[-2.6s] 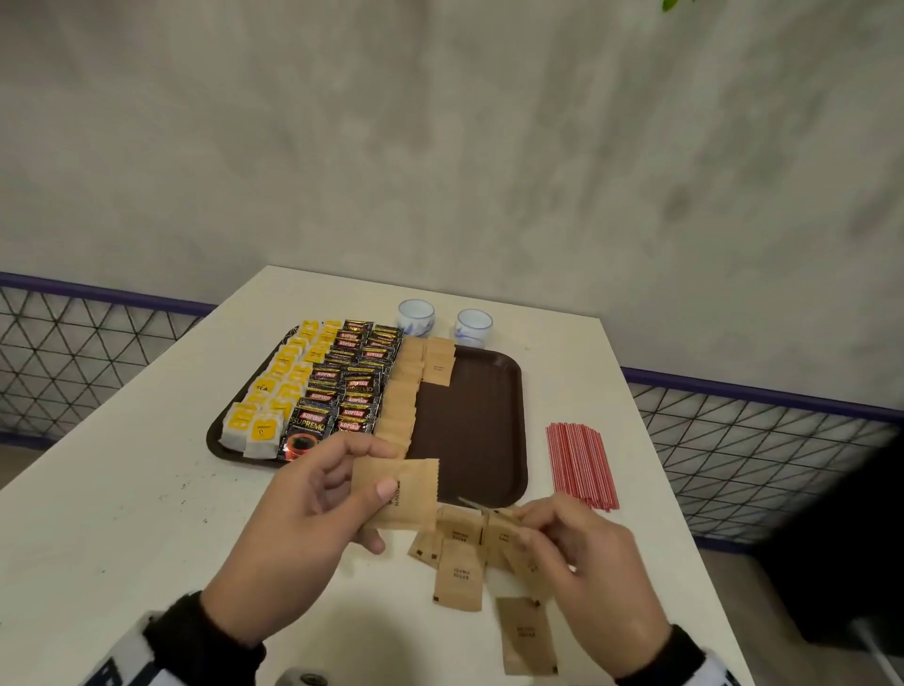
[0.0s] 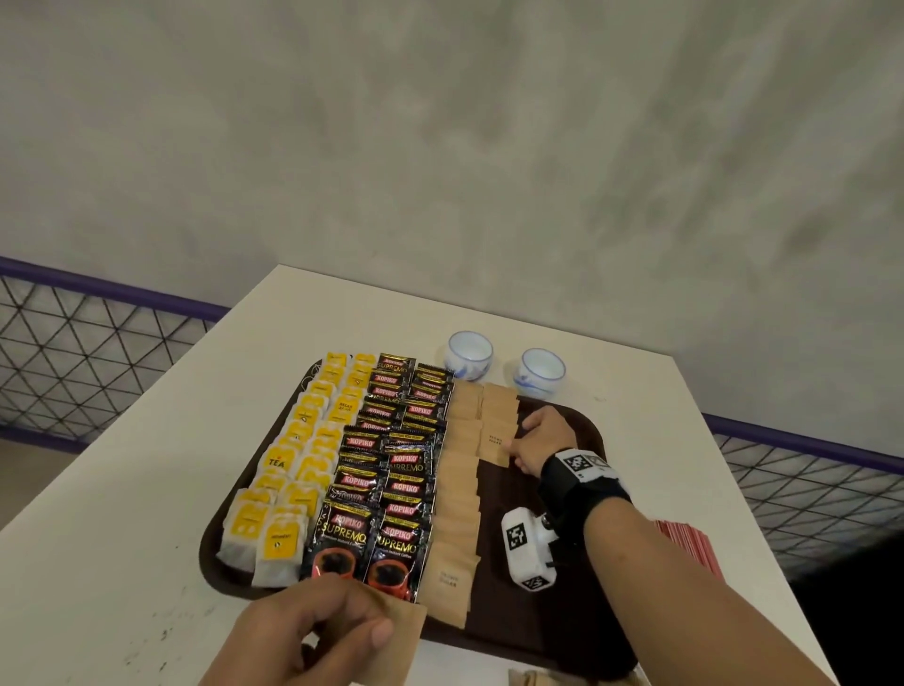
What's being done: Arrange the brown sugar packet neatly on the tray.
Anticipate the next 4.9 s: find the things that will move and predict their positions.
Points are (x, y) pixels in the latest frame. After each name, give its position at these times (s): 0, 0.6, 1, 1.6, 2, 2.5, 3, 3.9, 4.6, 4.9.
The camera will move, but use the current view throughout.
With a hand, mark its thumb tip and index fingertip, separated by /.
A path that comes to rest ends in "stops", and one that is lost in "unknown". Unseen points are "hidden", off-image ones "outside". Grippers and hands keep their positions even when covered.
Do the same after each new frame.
brown sugar packet: (393, 639) (436, 564) (511, 453) (497, 455) (495, 455) (499, 453) (506, 447) (533, 438) (500, 460) (495, 460)
left hand: (433, 654)/(409, 624) (424, 608)/(417, 533) (416, 661)/(372, 539) (368, 618)/(360, 552) (380, 638)/(368, 569) (380, 644)/(364, 562) (360, 633)/(358, 568) outside/(355, 565) outside/(363, 575) outside/(379, 580)
right hand: (501, 445)/(522, 428) (442, 580)/(437, 564) (521, 458)/(518, 451) (509, 458)/(516, 456) (506, 458)/(518, 464) (498, 473)/(519, 473) (489, 459)/(513, 467) (531, 455)/(545, 430) (515, 444)/(513, 439) (509, 441)/(514, 434)

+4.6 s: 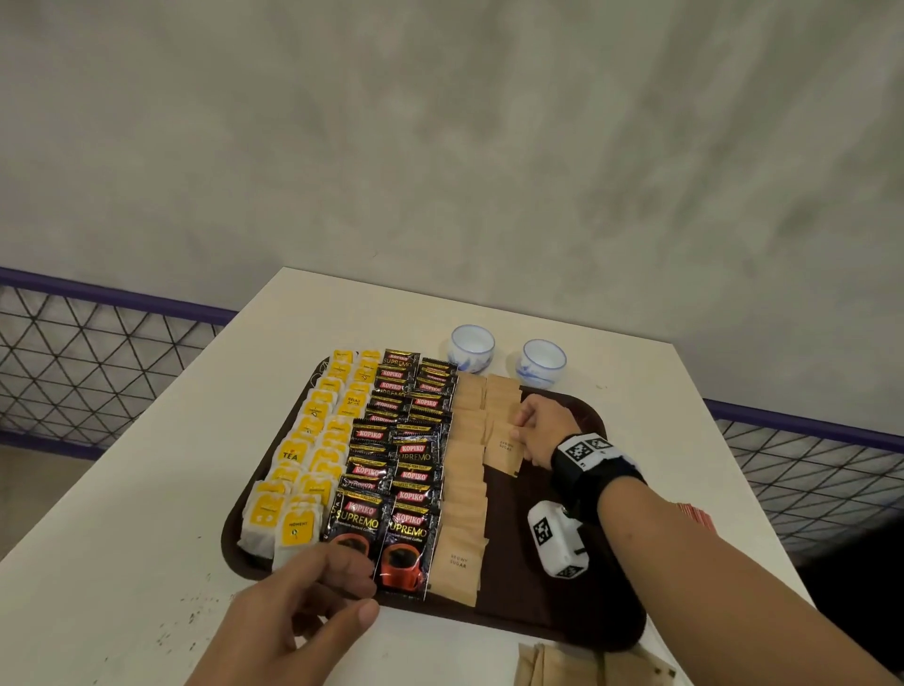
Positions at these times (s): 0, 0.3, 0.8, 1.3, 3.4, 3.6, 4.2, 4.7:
brown sugar packet: hidden hidden outside outside (505, 458) stops
brown sugar packet: hidden hidden hidden hidden (361, 643) (362, 646) (378, 659) (435, 612)
left hand: (365, 659)/(377, 551) (415, 650)/(392, 555) outside/(562, 643) outside/(576, 672) (350, 647)/(352, 590) (355, 643)/(364, 607) outside/(382, 593) (427, 615)/(436, 593)
right hand: (519, 432)/(516, 427) (513, 430)/(517, 422) (593, 505)/(596, 492) outside (517, 478)/(518, 479) (511, 474)/(514, 488) (510, 470)/(517, 488) (426, 607)/(433, 583)

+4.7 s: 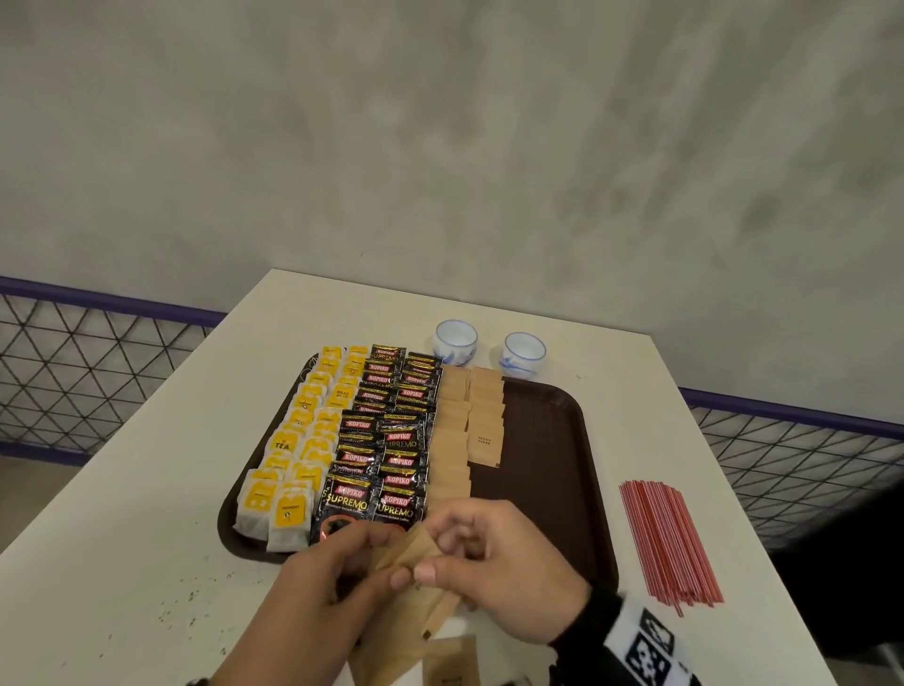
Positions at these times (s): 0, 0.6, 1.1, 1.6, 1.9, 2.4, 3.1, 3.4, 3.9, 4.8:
brown sugar packet: (417, 573) (497, 460) (507, 462) (486, 457) stops
brown sugar packet: (404, 620) (380, 609) (374, 622) (363, 626) (368, 624) (376, 627) (370, 630) (370, 633) (395, 590) (505, 493)
brown sugar packet: hidden hidden hidden hidden hidden hidden hidden hidden (380, 657) (393, 621)
left hand: (410, 577)/(417, 556) (393, 592)/(397, 563) (406, 613)/(393, 569) (381, 611)/(384, 568) (382, 602)/(375, 566) (384, 601)/(383, 572) (376, 603)/(375, 573) (378, 605)/(376, 574) (403, 572)/(399, 539) (409, 613)/(411, 555)
right hand: (409, 569)/(415, 548) (512, 480)/(503, 441) (523, 480)/(525, 462) (510, 463)/(508, 461) (495, 467)/(500, 468) (483, 467)/(500, 467) (495, 471)/(506, 480) (494, 468)/(506, 480) (454, 491)/(459, 491) (525, 504)/(521, 470)

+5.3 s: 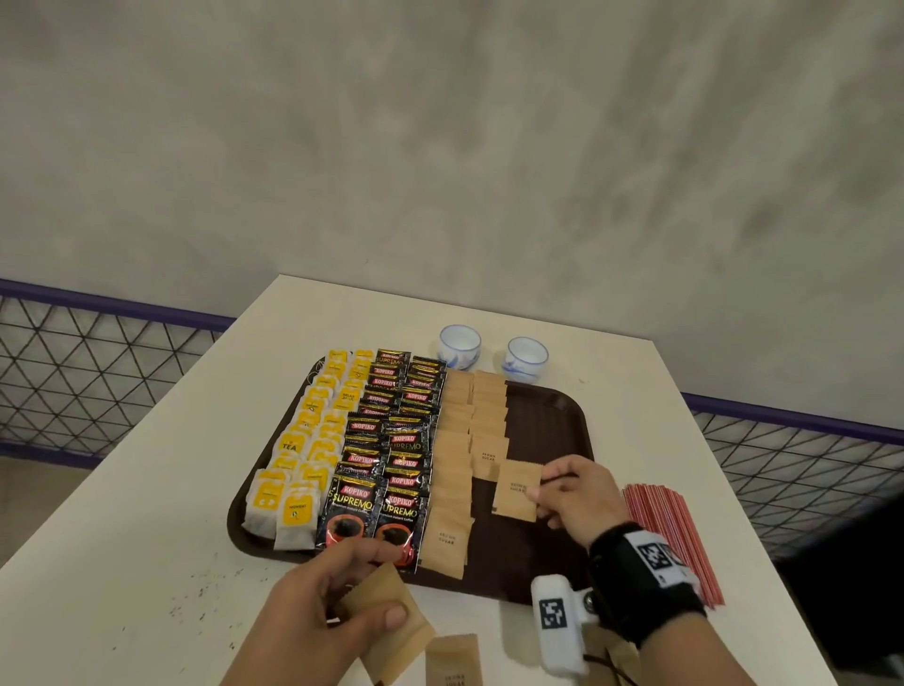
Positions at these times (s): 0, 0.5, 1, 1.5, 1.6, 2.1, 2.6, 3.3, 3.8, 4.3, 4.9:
brown sugar packet: (518, 489) (491, 472) (491, 468) (491, 470) (490, 472) (486, 474) (486, 474) (486, 474) hidden hidden hidden
brown sugar packet: (386, 622) (377, 618) (378, 619) (377, 620) (377, 621) (390, 587) (447, 545) (529, 478) (492, 491) stops
left hand: (406, 617)/(409, 550) (395, 610)/(396, 546) (396, 613)/(400, 548) (395, 611)/(397, 541) (397, 610)/(397, 540) (400, 571)/(415, 520) (417, 507)/(440, 484) (338, 596)/(348, 568) outside/(207, 681) outside/(166, 683) outside/(411, 677)
right hand: (532, 495)/(541, 482) (505, 473)/(508, 463) (501, 471)/(508, 462) (514, 468)/(512, 466) (512, 466)/(509, 459) (486, 466)/(490, 447) (459, 571)/(468, 519) (542, 499)/(528, 492) (522, 504)/(513, 502) (514, 510)/(511, 507) (539, 485)/(547, 498)

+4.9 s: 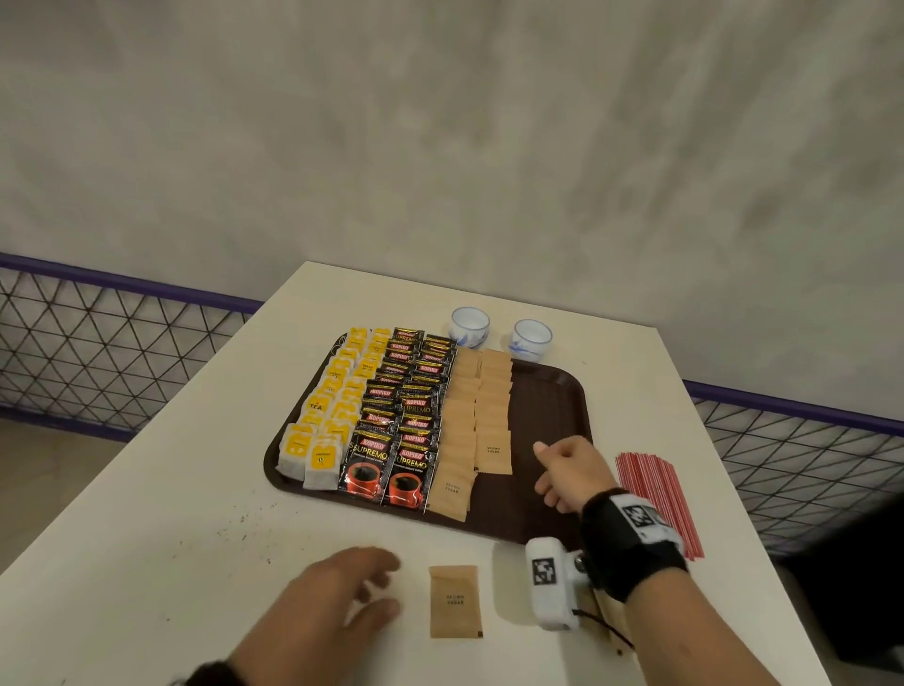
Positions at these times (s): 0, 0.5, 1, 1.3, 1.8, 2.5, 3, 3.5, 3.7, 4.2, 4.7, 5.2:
brown sugar packet: (455, 601) (460, 620) (525, 576) (524, 566) (478, 547) (391, 533) (386, 532) (440, 497) (471, 492) (508, 495) (510, 529) (503, 478)
brown sugar packet: hidden (621, 612) (646, 629) (678, 582) (637, 513) (495, 456) (492, 462) hidden hidden hidden hidden hidden
left hand: (403, 598)/(417, 575) (480, 623)/(482, 588) (531, 603)/(552, 557) (536, 598)/(557, 518) (488, 575)/(513, 534) (391, 543)/(405, 507) (382, 546)/(398, 505) (442, 535)/(439, 470) (470, 533)/(464, 466) (491, 523)/(488, 481) (499, 491)/(517, 479) (385, 515)/(388, 492)
right hand: (535, 443)/(542, 456) (634, 620)/(655, 592) (649, 627)/(653, 621) (707, 603)/(685, 557) (664, 523)/(656, 489) (513, 454)/(514, 449) (506, 466)/(508, 452) (480, 466)/(476, 460) (482, 499)/(477, 475) (536, 489)/(528, 459) (528, 519)/(519, 506) (533, 488)/(529, 465)

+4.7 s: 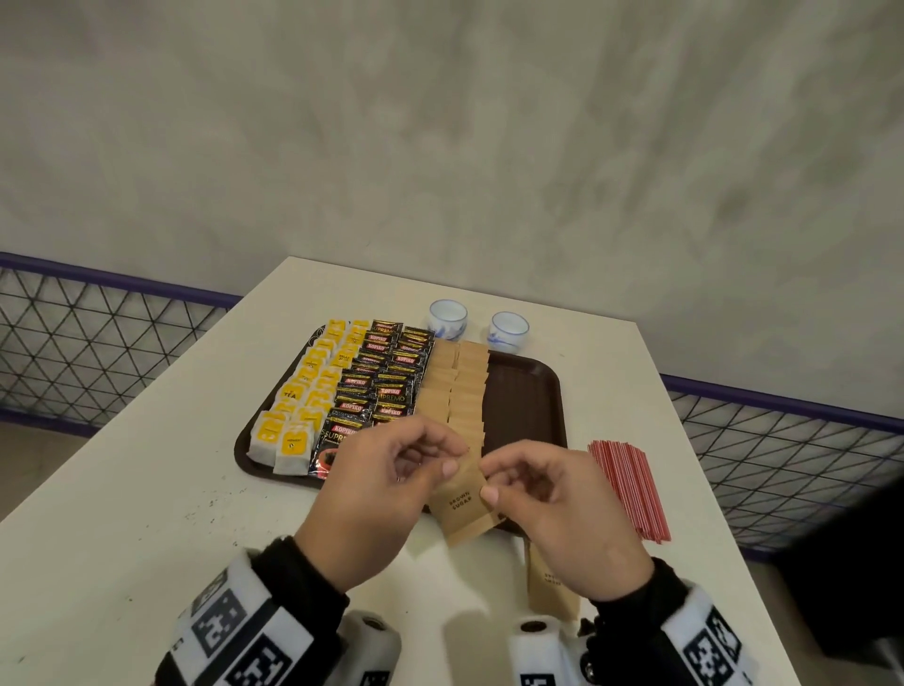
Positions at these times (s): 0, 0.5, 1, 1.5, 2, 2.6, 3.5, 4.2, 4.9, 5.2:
brown sugar packet: (463, 502) (474, 464) (464, 458) (463, 459) (463, 459) (463, 459) (463, 459) (463, 459) hidden hidden
brown sugar packet: hidden hidden hidden hidden (577, 607) (606, 567) (567, 495) (476, 464) (460, 467) (463, 468)
small stack of brown sugar packets: (548, 586) (550, 583) (552, 581) (553, 579) (537, 591) (516, 544) (432, 531) (393, 516) (371, 516) (390, 506)
left hand: (454, 465)/(469, 452) (344, 491)/(346, 469) (348, 489)/(351, 466) (403, 513)/(411, 496) (489, 569)/(487, 545) (518, 561)/(519, 508) (436, 541)/(429, 491) (392, 521)/(389, 480) (370, 523)/(369, 483) (387, 514)/(387, 474)
right hand: (483, 493)/(471, 479) (503, 474)/(500, 451) (485, 470)/(495, 445) (553, 564)/(581, 538) (561, 607)/(574, 595) (598, 556)/(585, 515) (591, 505)/(589, 477) (491, 481)/(496, 454) (460, 465)/(472, 441) (459, 448)/(475, 422)

